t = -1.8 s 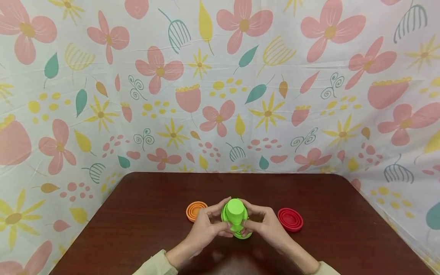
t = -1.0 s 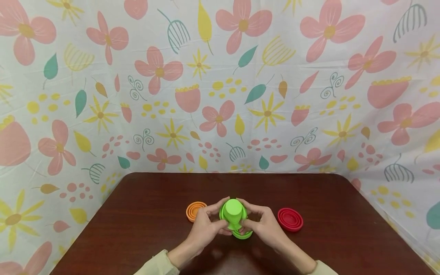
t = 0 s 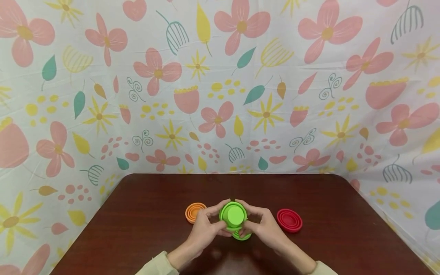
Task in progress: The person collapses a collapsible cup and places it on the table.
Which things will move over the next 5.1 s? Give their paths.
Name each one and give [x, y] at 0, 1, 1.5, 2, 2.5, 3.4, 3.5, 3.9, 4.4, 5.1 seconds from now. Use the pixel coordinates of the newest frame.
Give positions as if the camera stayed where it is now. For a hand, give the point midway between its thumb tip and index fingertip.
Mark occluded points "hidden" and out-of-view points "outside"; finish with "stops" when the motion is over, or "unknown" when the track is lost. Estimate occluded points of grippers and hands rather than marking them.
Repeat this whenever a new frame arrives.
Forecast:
green collapsible cup: [234, 215] [233, 217] [234, 220] [234, 223] [234, 225] [233, 222] [233, 222] [233, 221] [233, 221] [232, 217]

